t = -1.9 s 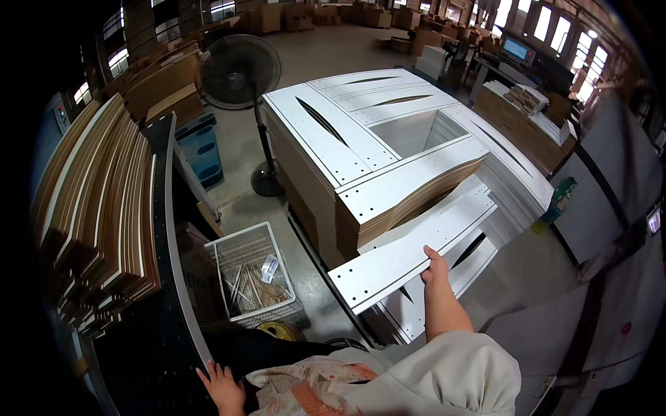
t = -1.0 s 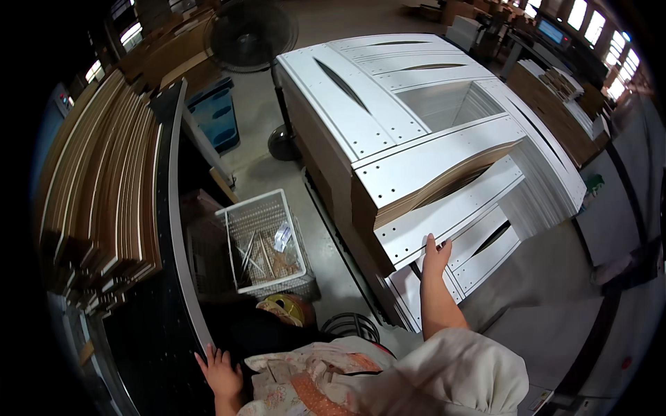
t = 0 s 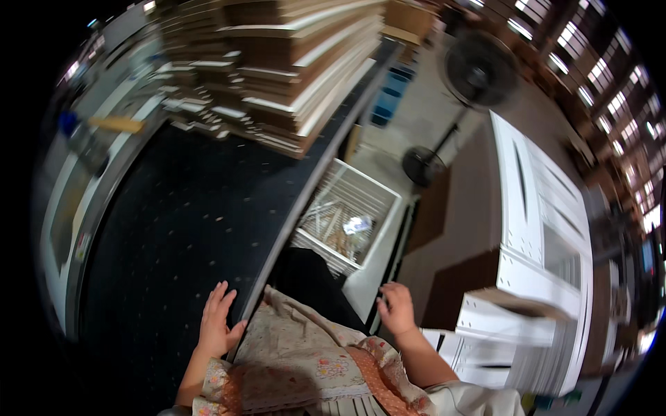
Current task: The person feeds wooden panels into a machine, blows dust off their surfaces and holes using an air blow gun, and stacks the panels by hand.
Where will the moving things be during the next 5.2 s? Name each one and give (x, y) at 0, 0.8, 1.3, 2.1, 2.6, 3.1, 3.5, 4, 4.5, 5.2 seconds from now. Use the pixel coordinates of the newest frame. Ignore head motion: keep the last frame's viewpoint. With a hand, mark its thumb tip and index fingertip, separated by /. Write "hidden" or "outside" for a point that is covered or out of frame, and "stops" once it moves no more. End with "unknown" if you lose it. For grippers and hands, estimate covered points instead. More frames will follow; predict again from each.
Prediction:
left hand: (243, 324)/(233, 294) (231, 405)/(218, 385) outside/(232, 405) outside (283, 400)/(284, 398) (264, 408)/(266, 406) outside (258, 411)/(261, 410) outside (224, 347)/(229, 335)
right hand: (380, 301)/(382, 290) (253, 322)/(249, 320) (243, 323)/(238, 320) (303, 335)/(288, 332) (244, 347)/(227, 352) (216, 358)/(205, 355) (294, 377)/(283, 374) (314, 350)/(307, 337) (297, 342)/(293, 336) (230, 301)/(219, 278)

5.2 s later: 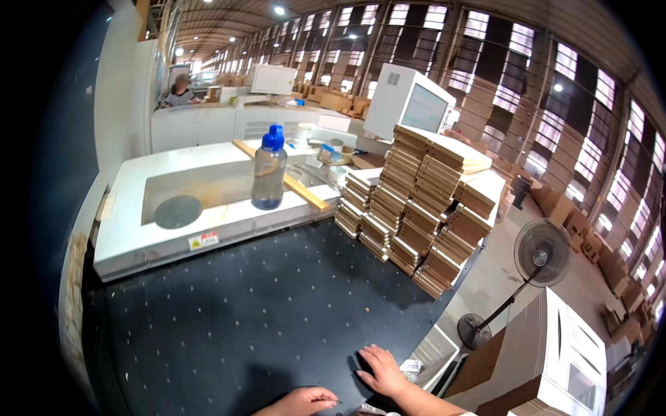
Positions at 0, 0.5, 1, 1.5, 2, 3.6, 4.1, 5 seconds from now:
left hand: (331, 407)/(336, 400) (327, 397)/(332, 396) (305, 394)/(311, 394) (295, 391)/(299, 389) (313, 395)/(313, 397) outside outside outside
right hand: (359, 374)/(361, 354) (362, 375)/(361, 363) (359, 377)/(357, 369) (356, 377)/(356, 370) (360, 377)/(358, 370) stops

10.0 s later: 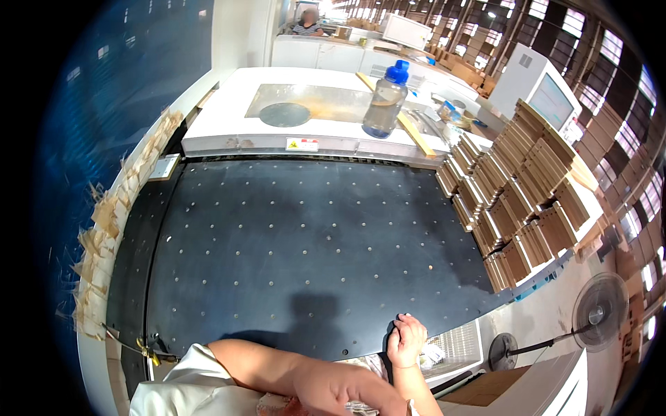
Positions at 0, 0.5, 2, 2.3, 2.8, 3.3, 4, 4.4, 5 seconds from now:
thin wooden offcut strip: hidden hidden hidden hidden hidden hidden hidden (255, 220) (415, 394)
left hand: outside outside (340, 322)/(340, 320) (340, 319)/(338, 318) (341, 322)/(342, 320) (274, 246)/(274, 241) (161, 192)/(160, 192) (288, 268)/(289, 267) (375, 361)/(400, 341)
right hand: (397, 330)/(397, 325) (400, 331)/(400, 325) (376, 334)/(378, 325) (377, 335)/(379, 327) (377, 334)/(378, 325) (378, 333)/(379, 325) (375, 336)/(379, 324) (364, 332)/(369, 324) (425, 382)/(421, 385)

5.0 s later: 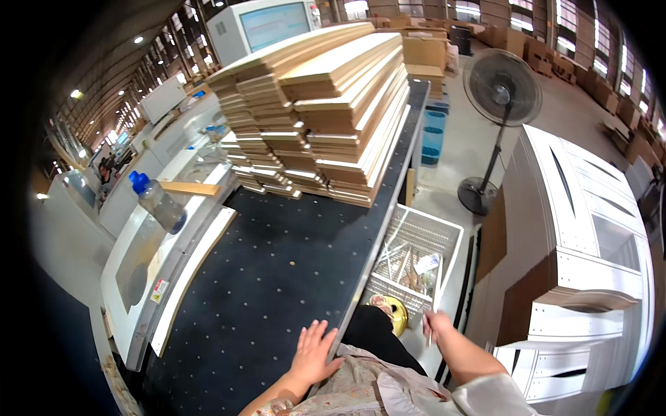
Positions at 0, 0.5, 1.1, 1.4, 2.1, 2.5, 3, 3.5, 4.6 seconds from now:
white drilled panel with curved edge: (189, 272) (189, 272) (189, 272) (189, 272) (189, 272) (189, 272) (193, 285) (187, 288) (227, 340)
white grooved rectangular panel: (343, 56) (343, 56) (346, 53) (304, 74) (237, 268) (265, 322) (298, 287) (299, 275) (220, 287)
left hand: (341, 361)/(336, 332) (339, 350)/(329, 329) (342, 344)/(334, 325) (326, 331)/(316, 313) (223, 385)/(221, 348) (229, 406)/(227, 382) (192, 331)/(177, 326) (188, 339)/(173, 342) (223, 365)/(205, 364)
right hand: (424, 312)/(424, 317) (392, 180)/(409, 159) (337, 82)/(338, 80) (276, 131)/(278, 121) (296, 340)/(291, 330) (317, 282)/(307, 267) (339, 293)/(339, 277) (336, 288)/(337, 275) (237, 281)/(237, 268)

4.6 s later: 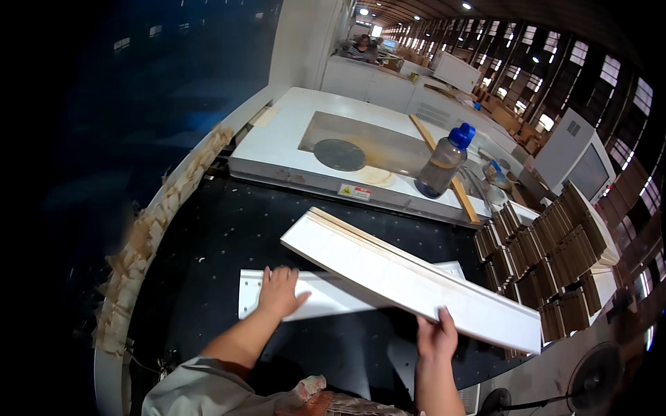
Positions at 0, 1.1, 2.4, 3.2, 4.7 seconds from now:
white drilled panel with curved edge: (346, 295) (365, 346) (365, 346) (365, 346) (388, 342)
white grooved rectangular panel: (411, 279) (313, 232) (294, 201) (295, 202) (279, 197)
left hand: (307, 294)/(295, 271) (333, 288)/(332, 260) (314, 210)/(289, 206) (312, 214)/(290, 203) (331, 365)/(353, 334)
right hand: (444, 309)/(445, 295) (386, 392)/(394, 382) (391, 399)/(396, 389) (388, 393)/(393, 382) (376, 367)/(387, 350)

